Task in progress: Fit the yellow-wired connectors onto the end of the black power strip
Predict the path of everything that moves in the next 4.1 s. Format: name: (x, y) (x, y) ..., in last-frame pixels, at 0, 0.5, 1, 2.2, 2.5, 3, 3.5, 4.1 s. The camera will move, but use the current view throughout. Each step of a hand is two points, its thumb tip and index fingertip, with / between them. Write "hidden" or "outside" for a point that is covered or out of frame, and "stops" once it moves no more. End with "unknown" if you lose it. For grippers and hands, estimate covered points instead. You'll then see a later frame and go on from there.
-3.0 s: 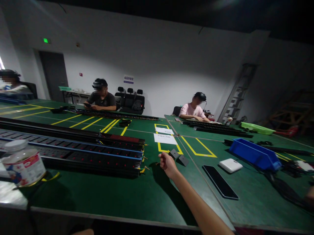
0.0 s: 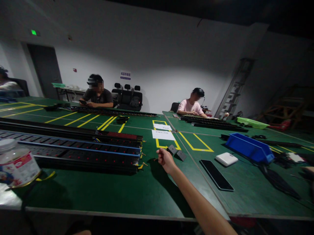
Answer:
small yellow-wired connector: (155, 160) (155, 160) (155, 160) (155, 159) (150, 147) (144, 142) stops
right hand: (159, 148)/(158, 152) (159, 148)/(158, 152) (159, 148)/(158, 152) (159, 160)/(157, 160) (154, 149)/(152, 149) (147, 147)/(144, 144) (145, 150)/(142, 145) (145, 150)/(141, 145)

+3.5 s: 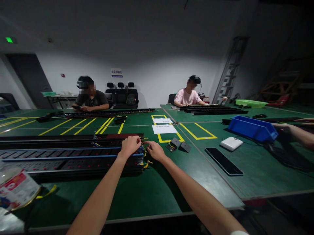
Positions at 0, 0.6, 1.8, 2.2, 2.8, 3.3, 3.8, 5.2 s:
left hand: (140, 142)/(139, 142) (141, 141)/(143, 141) (132, 143)/(132, 147) stops
right hand: (148, 147)/(144, 143) (148, 147)/(143, 143) (154, 141)/(151, 143) (153, 142)/(150, 143) (152, 143)/(149, 144) stops

